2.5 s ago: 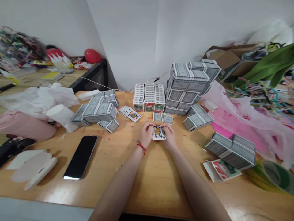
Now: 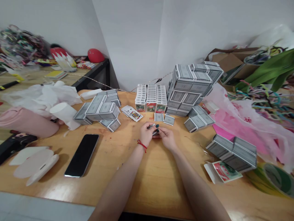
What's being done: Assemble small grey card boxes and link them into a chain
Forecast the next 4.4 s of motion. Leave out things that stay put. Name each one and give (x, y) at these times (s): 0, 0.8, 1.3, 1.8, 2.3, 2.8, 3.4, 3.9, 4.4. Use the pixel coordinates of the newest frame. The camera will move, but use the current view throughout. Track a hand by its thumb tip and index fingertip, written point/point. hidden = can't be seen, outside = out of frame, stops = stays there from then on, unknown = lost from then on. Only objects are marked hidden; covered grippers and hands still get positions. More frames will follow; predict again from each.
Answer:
grey-backed playing card with a court figure: (156, 131) (160, 127) (161, 128) (160, 128) (161, 128) (162, 127) (161, 126) (162, 126) (161, 130)
left hand: (157, 126)/(155, 126) (157, 128)/(161, 126) (158, 129)/(161, 128) (157, 129)/(159, 129) (158, 130)/(160, 130) (157, 128)/(159, 127) (154, 130)/(161, 126) (154, 131)/(162, 124) (157, 131)/(158, 130)
right hand: (157, 130)/(154, 129) (162, 128)/(160, 126) (164, 129)/(160, 126) (164, 129)/(160, 126) (166, 128)/(162, 126) (166, 127)/(163, 125) (166, 129)/(162, 127) (167, 129)/(163, 127) (166, 133)/(162, 131)

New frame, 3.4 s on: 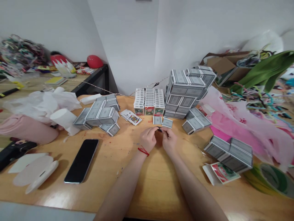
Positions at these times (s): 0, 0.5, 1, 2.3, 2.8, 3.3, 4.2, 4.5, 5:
left hand: (153, 133)/(159, 129) (153, 134)/(160, 127) (155, 135)/(157, 133) (152, 136)/(157, 132) (150, 136)/(156, 133) (149, 137)/(156, 130) (154, 134)/(155, 133) (154, 134)/(154, 134) (152, 132)/(151, 132)
right hand: (164, 132)/(160, 130) (165, 131)/(161, 130) (164, 136)/(161, 134) (162, 135)/(159, 133) (159, 137)/(155, 133) (160, 138)/(156, 131) (162, 134)/(161, 131) (162, 135)/(159, 132) (160, 138)/(157, 131)

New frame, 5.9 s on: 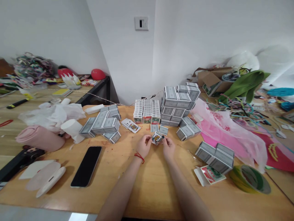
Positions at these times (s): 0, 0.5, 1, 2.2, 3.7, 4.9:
left hand: (152, 140)/(152, 138) (149, 138)/(147, 139) (150, 140)/(150, 139) (151, 140)/(152, 138) (152, 133)/(153, 132) (151, 134)/(153, 133)
right hand: (164, 138)/(161, 137) (159, 139)/(158, 139) (158, 140)/(156, 139) (158, 139)/(158, 138) (159, 134)/(158, 132) (160, 135)/(158, 134)

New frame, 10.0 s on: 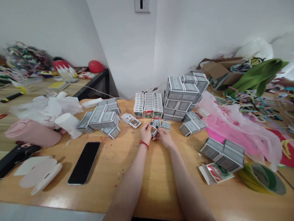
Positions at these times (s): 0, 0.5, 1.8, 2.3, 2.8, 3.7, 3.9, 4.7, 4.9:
left hand: (152, 124)/(152, 121) (155, 126)/(154, 123) (153, 125)/(155, 125) (150, 124)/(152, 122) (158, 127)/(158, 126) (153, 128)/(156, 126) (153, 129)/(156, 126) (157, 128)/(159, 126) (157, 127)/(158, 127)
right hand: (157, 128)/(155, 130) (156, 129)/(155, 133) (156, 131)/(152, 130) (156, 130)/(155, 130) (163, 128)/(161, 127) stops

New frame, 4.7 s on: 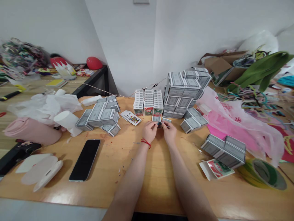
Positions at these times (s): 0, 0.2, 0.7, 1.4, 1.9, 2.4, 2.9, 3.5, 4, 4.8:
left hand: (157, 125)/(159, 123) (157, 125)/(158, 124) (157, 124)/(157, 124) (154, 127)/(159, 123) (155, 124)/(155, 123) (154, 125)/(156, 123) (153, 125)/(155, 122) (156, 125)/(158, 123) (154, 124)/(156, 122) (151, 123)/(153, 120)
right hand: (163, 123)/(162, 122) (163, 124)/(161, 123) (164, 125)/(161, 123) (166, 126)/(162, 123) (162, 123)/(162, 122) (164, 124)/(162, 123) (166, 126)/(162, 122) (162, 126)/(163, 120) (165, 126)/(163, 122) (159, 128)/(158, 121)

